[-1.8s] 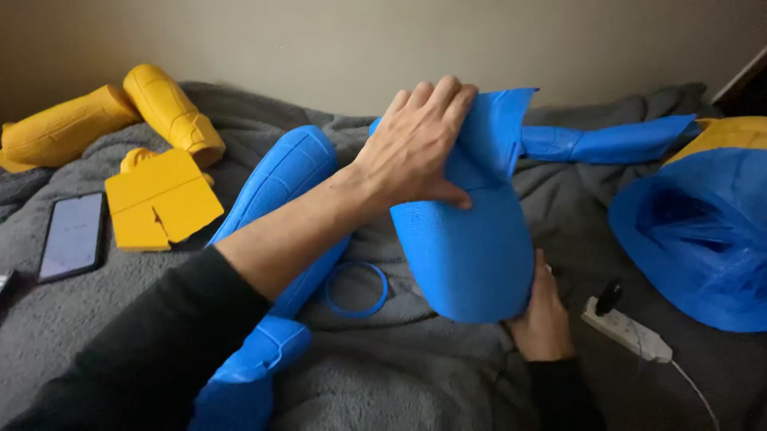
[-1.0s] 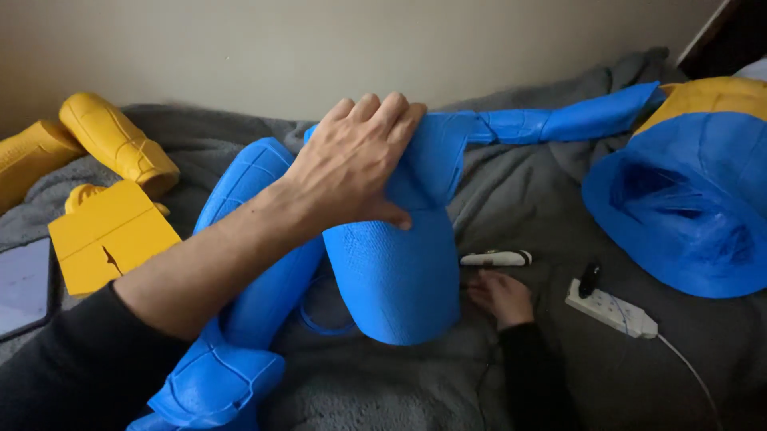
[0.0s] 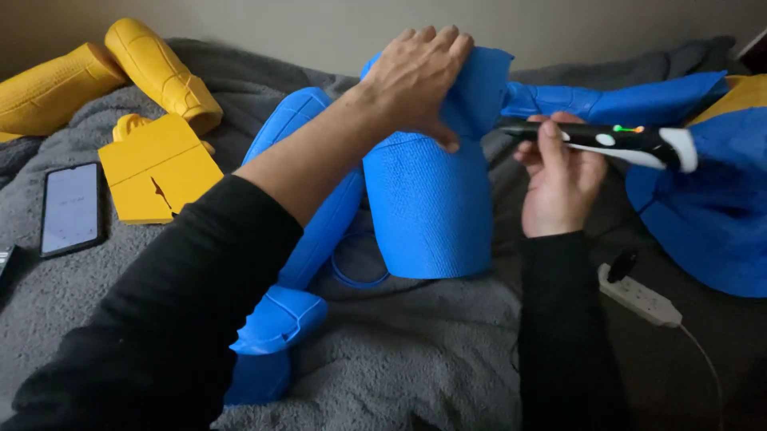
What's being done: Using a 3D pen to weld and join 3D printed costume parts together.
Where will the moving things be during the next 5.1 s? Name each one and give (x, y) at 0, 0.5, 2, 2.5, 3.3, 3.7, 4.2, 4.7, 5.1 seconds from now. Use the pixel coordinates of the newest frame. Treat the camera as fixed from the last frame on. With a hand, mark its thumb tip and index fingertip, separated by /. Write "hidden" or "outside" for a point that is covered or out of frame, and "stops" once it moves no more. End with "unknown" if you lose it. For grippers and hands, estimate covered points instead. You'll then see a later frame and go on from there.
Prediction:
blue 3D printed thigh and hip piece: (431, 168) (424, 175) (433, 172) (435, 171) (442, 171) (448, 175) (457, 172) (456, 175) (464, 177)
black and white 3D pen: (603, 140) (562, 166) (553, 172) (549, 172) (554, 180) (562, 208) (572, 190) (566, 204) (585, 208)
left hand: (446, 147)/(463, 38) (415, 152)/(460, 43) (437, 151)/(481, 41) (441, 147)/(485, 41) (449, 151)/(505, 53) (413, 158)/(521, 70) (428, 152)/(524, 72) (401, 164)/(503, 64) (427, 176)/(512, 68)
right hand: (553, 129)/(557, 121) (510, 143)/(505, 141) (489, 146)/(501, 141) (482, 149)/(499, 142) (491, 152)/(505, 146) (511, 167)/(523, 159) (528, 152)/(533, 145) (529, 162)/(541, 161) (548, 166)/(562, 162)

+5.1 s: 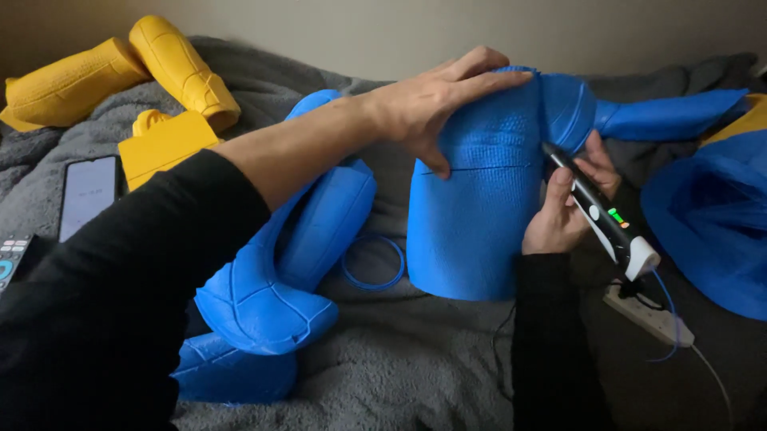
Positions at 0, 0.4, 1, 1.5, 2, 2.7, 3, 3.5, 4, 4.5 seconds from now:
black and white 3D pen: (602, 213) (596, 208) (590, 224) (585, 216) (595, 201) (597, 200) (598, 200) (599, 198) (590, 198) (585, 200)
left hand: (439, 177)/(529, 71) (438, 179)/(516, 70) (428, 173)/(505, 76) (430, 174)/(510, 73) (440, 168)/(515, 102) (451, 169)/(519, 105) (450, 169)/(516, 105) (448, 169)/(516, 102) (450, 169)/(523, 99) (451, 168)/(524, 100)
right hand: (562, 170)/(576, 166) (557, 167)/(572, 166) (543, 182)/(559, 180) (524, 174)/(547, 175) (528, 161)/(548, 160) (529, 163)/(548, 162) (530, 163)/(550, 163) (532, 162)/(550, 161) (521, 166)/(543, 162) (517, 167)/(541, 162)

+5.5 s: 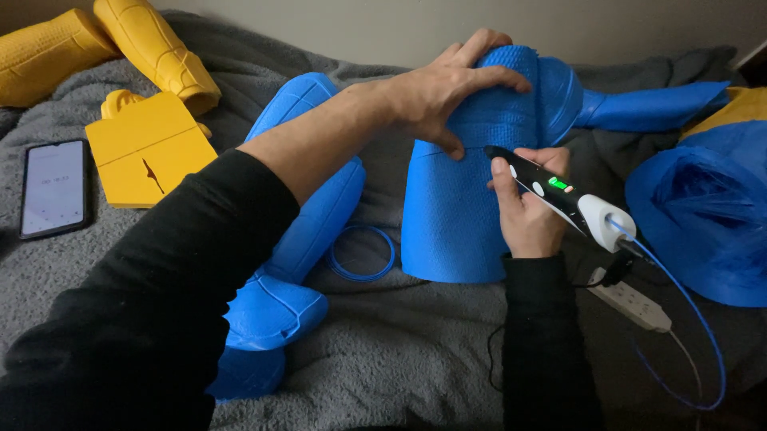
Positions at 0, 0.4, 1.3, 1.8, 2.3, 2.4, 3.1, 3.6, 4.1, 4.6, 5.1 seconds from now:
blue 3D printed thigh and hip piece: (467, 163) (467, 163) (466, 163) (469, 166) (472, 166) (472, 167) (466, 172) (467, 174) (466, 179) (465, 185) (466, 187)
black and white 3D pen: (558, 196) (562, 198) (564, 200) (596, 236) (597, 230) (611, 211) (613, 202) (613, 206) (605, 207) (599, 214) (600, 218)
left hand: (450, 157)/(528, 88) (449, 156)/(530, 86) (447, 157)/(523, 88) (446, 162)/(518, 95) (446, 162)/(517, 92) (448, 163)/(517, 91) (441, 167)/(507, 97) (440, 174)/(507, 101) (440, 173)/(506, 41) (481, 172)/(495, 59) (484, 173)/(492, 60)
right hand: (497, 161)/(521, 157) (501, 162)/(524, 159) (504, 164)/(525, 159) (573, 183)/(592, 183) (568, 182)/(582, 180) (579, 172)/(581, 168) (562, 164)/(564, 170) (554, 166)/(560, 169) (542, 170)/(550, 173) (535, 178)/(545, 179) (536, 180)/(546, 180)

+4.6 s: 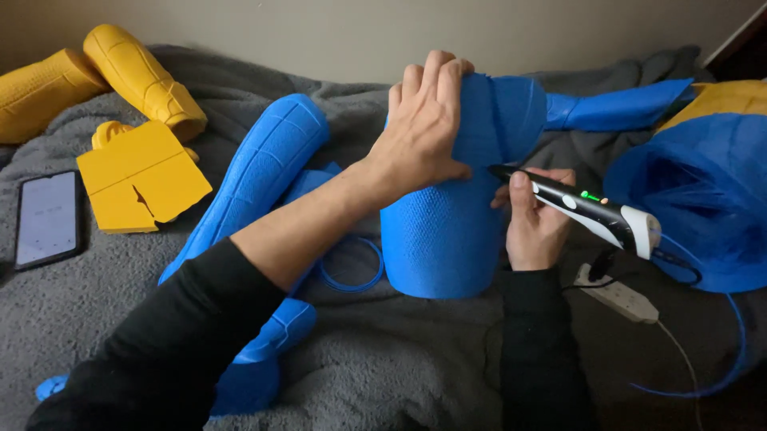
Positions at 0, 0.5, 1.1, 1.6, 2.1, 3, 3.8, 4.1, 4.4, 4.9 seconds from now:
blue 3D printed thigh and hip piece: (449, 186) (450, 187) (448, 188) (443, 183) (437, 179) (432, 175) (428, 174) stops
black and white 3D pen: (580, 207) (580, 211) (572, 213) (572, 204) (569, 197) (562, 188) (558, 186) (558, 189) stops
left hand: (465, 172)/(470, 63) (467, 173)/(467, 64) (466, 175)/(465, 69) (459, 166)/(444, 60) (457, 157)/(430, 56) (448, 150)/(411, 53) (442, 149)/(403, 54) stops
right hand: (517, 175)/(527, 176) (517, 177)/(528, 176) (507, 182)/(521, 180) (509, 171)/(518, 172) (510, 164)/(519, 165) (500, 157)/(508, 158) stops

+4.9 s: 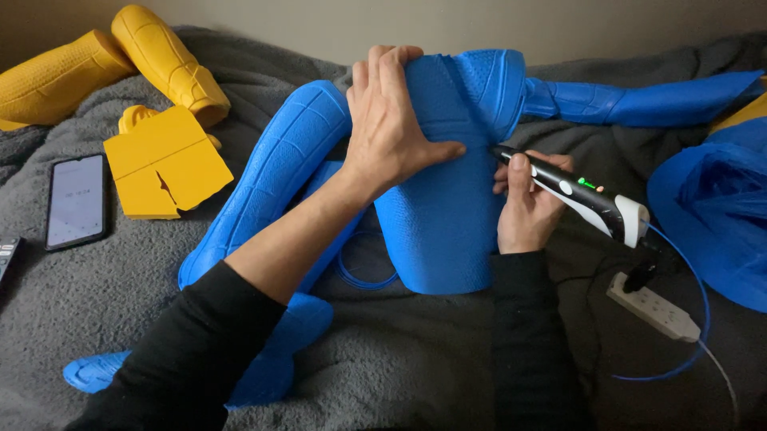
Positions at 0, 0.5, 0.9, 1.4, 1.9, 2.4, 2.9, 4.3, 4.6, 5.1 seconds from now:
blue 3D printed thigh and hip piece: (437, 171) (438, 170) (437, 170) (438, 169) (438, 170) (438, 171) (439, 172) (452, 181) stops
left hand: (454, 145)/(413, 46) (454, 145)/(413, 45) (453, 144)/(413, 44) (453, 144)/(413, 44) (455, 144)/(414, 43) (455, 145)/(415, 43) (457, 145)/(418, 46) (473, 151)/(445, 51) stops

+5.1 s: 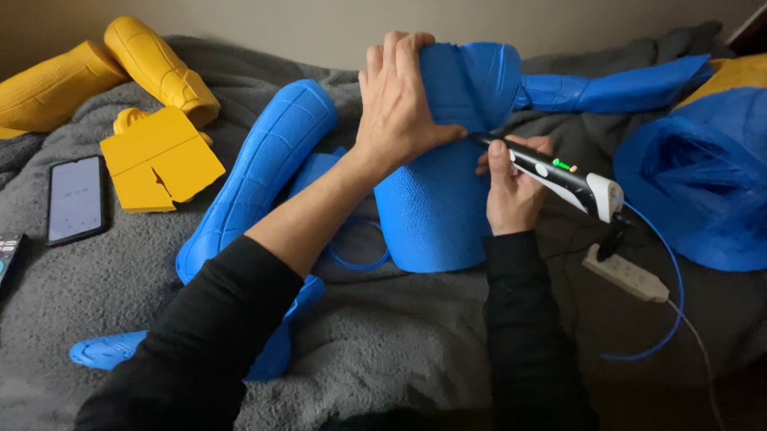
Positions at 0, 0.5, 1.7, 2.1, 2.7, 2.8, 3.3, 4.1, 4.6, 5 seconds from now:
blue 3D printed thigh and hip piece: (436, 158) (438, 156) (449, 159) (452, 159) (461, 158) (461, 158) (453, 161) (458, 151) (431, 158) (410, 161)
black and white 3D pen: (552, 175) (552, 179) (540, 190) (534, 193) (544, 193) (549, 192) (560, 171) (585, 177) (561, 123) (519, 123)
left hand: (455, 129)/(426, 34) (458, 123)/(434, 31) (462, 110)/(481, 32) (471, 107)/(489, 30) (495, 95)/(509, 9) (496, 89)/(520, 14) (482, 52)/(487, 23) (490, 110)/(521, 41) (459, 78)/(459, 19) (427, 80)/(425, 29)
right hand: (494, 143)/(506, 144) (496, 145)/(511, 144) (486, 154)/(506, 153) (480, 157)/(503, 154) (494, 153)/(515, 152) (498, 152)/(519, 153) (502, 135)/(518, 134) (529, 144)/(533, 142) (521, 99)/(501, 102) (475, 104)/(471, 108)

